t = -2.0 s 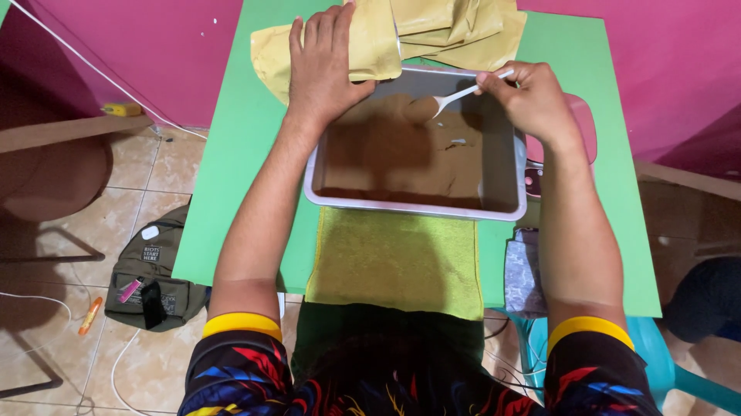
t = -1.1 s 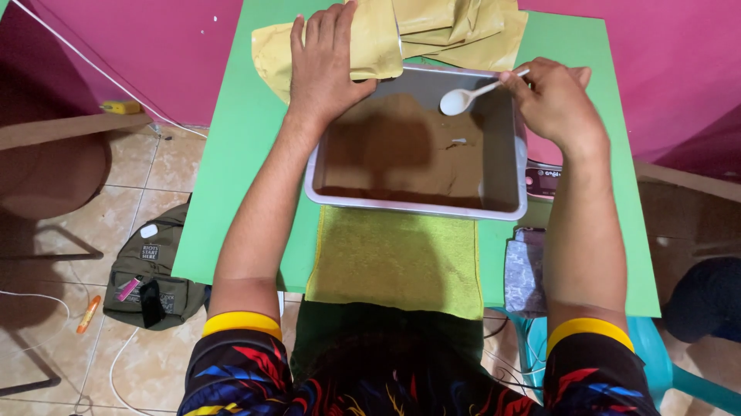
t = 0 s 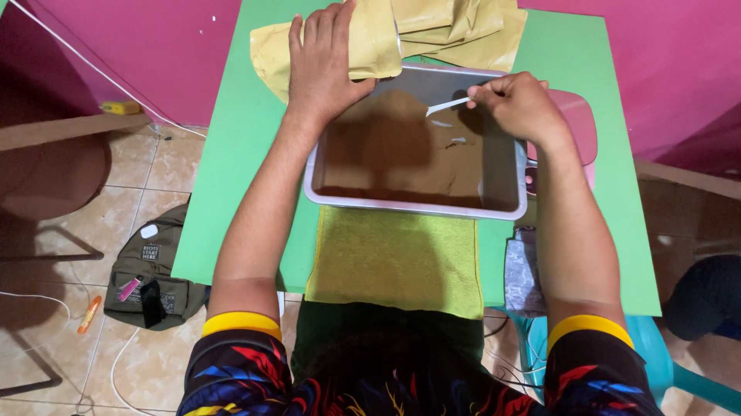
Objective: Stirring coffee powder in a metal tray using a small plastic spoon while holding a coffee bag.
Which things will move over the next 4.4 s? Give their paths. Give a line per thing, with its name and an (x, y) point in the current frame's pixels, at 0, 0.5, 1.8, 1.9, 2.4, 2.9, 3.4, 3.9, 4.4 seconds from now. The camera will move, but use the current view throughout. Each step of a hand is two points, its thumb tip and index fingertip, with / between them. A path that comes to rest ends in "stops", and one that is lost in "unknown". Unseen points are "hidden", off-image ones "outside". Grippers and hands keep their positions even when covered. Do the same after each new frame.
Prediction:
right hand: (470, 89)/(467, 106) (491, 82)/(485, 97) (493, 93)/(489, 96) (489, 97)/(484, 100) (501, 97)/(499, 106) (496, 95)/(488, 102) (498, 91)/(492, 100) (481, 98)/(477, 105) (476, 107)/(474, 112)

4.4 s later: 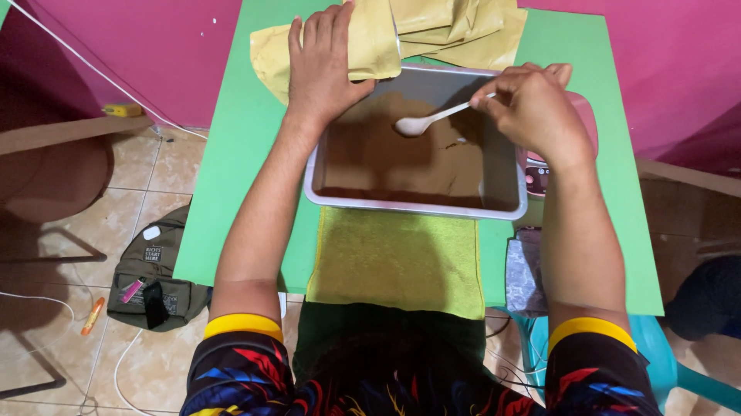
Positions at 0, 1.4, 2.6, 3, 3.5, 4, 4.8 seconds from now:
small white plastic spoon: (443, 113) (432, 121) (448, 84) (431, 115) (428, 120) (429, 124) (437, 117)
right hand: (476, 107)/(474, 112) (470, 116)/(461, 115) (491, 87)/(486, 77) (475, 104)/(469, 106) (468, 113)/(464, 113) (475, 112)/(465, 119) (497, 107)/(479, 118)

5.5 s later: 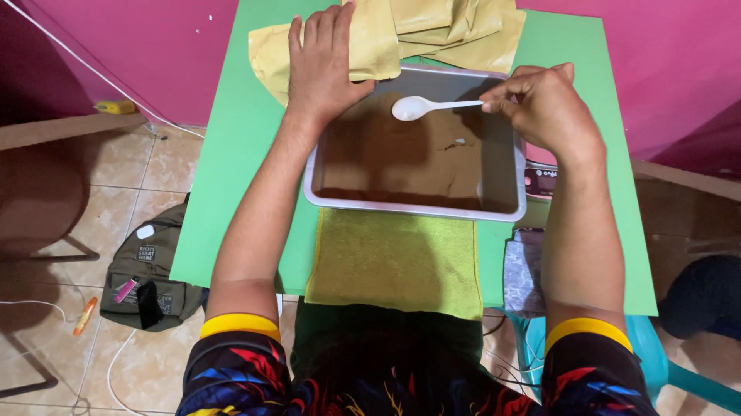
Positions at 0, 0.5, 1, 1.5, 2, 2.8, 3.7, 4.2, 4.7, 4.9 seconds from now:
small white plastic spoon: (440, 105) (444, 126) (441, 126) (436, 117) (426, 123) (433, 112) (431, 122) (441, 116) (431, 114) (429, 126)
right hand: (499, 101)/(482, 109) (504, 110)/(484, 123) (504, 109)/(483, 123) (490, 111)/(474, 117) (468, 121)/(464, 125) (484, 104)/(475, 110) (474, 116)/(467, 123) (496, 110)/(480, 119) (487, 108)/(474, 121) (481, 117)/(466, 126)

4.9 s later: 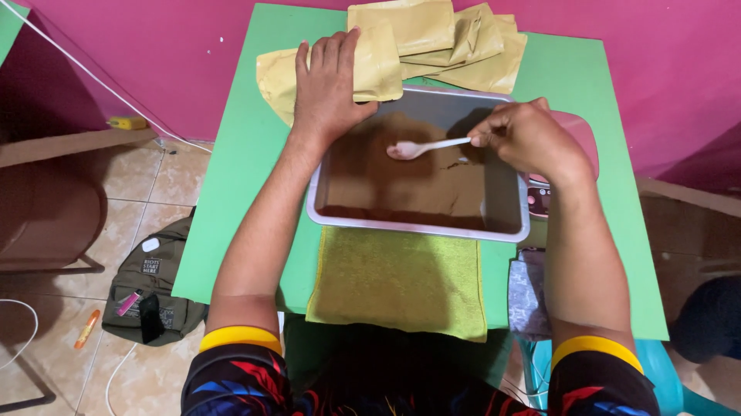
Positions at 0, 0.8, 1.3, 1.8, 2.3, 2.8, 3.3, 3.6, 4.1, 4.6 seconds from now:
small white plastic spoon: (431, 146) (438, 131) (444, 115) (452, 108) (459, 111) (460, 114) (461, 113) (460, 115) stops
tan kraft coffee bag: (330, 72) (325, 71) (278, 82) (303, 102) stops
left hand: (373, 104)/(354, 29) (375, 95)/(345, 24) (241, 34)/(301, 47) (272, 53)/(330, 62) (278, 63)/(331, 72) (279, 60)/(331, 69) (286, 59)/(337, 70) (287, 58)/(339, 72) (291, 57)/(342, 71) (293, 55)/(345, 69)
right hand: (482, 137)/(468, 145) (471, 127)/(465, 119) (475, 91)/(467, 88) (475, 93)/(464, 90) (468, 107)/(462, 99) (485, 96)/(480, 86) (485, 93)/(478, 84) (478, 107)/(469, 98) (486, 104)/(476, 96) (479, 103)/(470, 101)

